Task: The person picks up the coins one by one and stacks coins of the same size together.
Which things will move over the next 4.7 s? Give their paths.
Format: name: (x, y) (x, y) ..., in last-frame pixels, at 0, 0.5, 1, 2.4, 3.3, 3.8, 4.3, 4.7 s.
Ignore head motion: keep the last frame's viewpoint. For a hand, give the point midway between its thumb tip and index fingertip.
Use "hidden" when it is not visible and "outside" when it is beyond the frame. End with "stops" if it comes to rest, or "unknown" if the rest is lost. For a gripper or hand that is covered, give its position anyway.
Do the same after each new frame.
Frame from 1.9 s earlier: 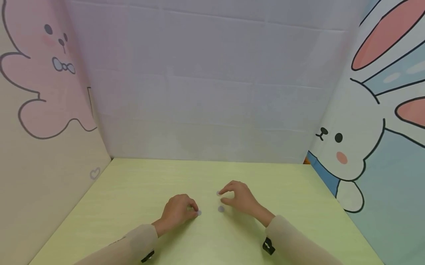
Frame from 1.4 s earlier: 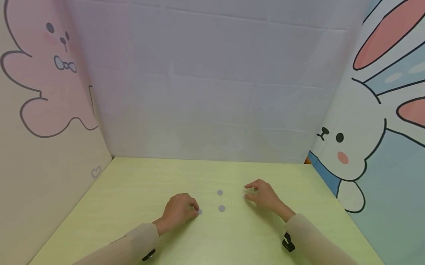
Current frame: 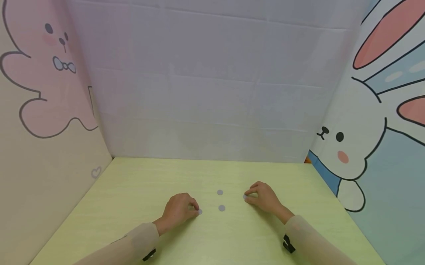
small silver coin: (246, 197) (246, 197) (245, 197) (221, 204) (208, 209) (203, 210) (201, 211) (200, 211)
right hand: (244, 197) (245, 197) (244, 198) (220, 204) (208, 208) (203, 210) (201, 211) (200, 211)

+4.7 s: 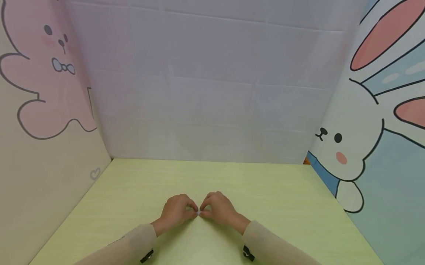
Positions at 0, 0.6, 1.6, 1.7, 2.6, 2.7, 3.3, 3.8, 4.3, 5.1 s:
right hand: (199, 213) (198, 213) (199, 213) (199, 213) (199, 212) (199, 212) (200, 212) (215, 202) (222, 206) (221, 209)

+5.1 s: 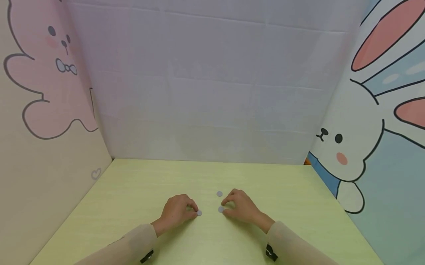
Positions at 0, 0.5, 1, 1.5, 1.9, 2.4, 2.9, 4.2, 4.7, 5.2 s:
left hand: (197, 215) (197, 214) (197, 214) (196, 214) (196, 215) (196, 214) (197, 213) (217, 214) stops

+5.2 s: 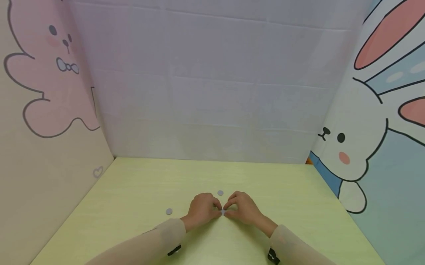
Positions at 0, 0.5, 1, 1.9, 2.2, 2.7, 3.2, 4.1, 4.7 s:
larger silver coin: (220, 193) (220, 193) (220, 193) (220, 192) (220, 193) (219, 194) (220, 194) (228, 199) (229, 206)
right hand: (224, 211) (227, 207) (227, 197) (220, 193) (220, 193) (219, 193) (220, 193) (228, 200) (229, 206)

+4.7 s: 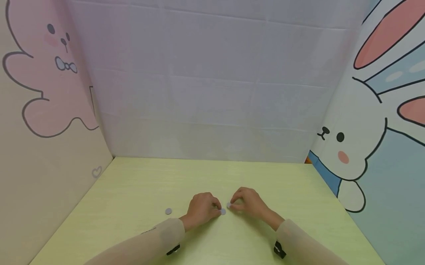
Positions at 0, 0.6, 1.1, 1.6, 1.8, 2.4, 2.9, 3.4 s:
larger silver coin: (229, 205) (226, 209) (224, 210) stops
right hand: (229, 205) (227, 208) (224, 210) stops

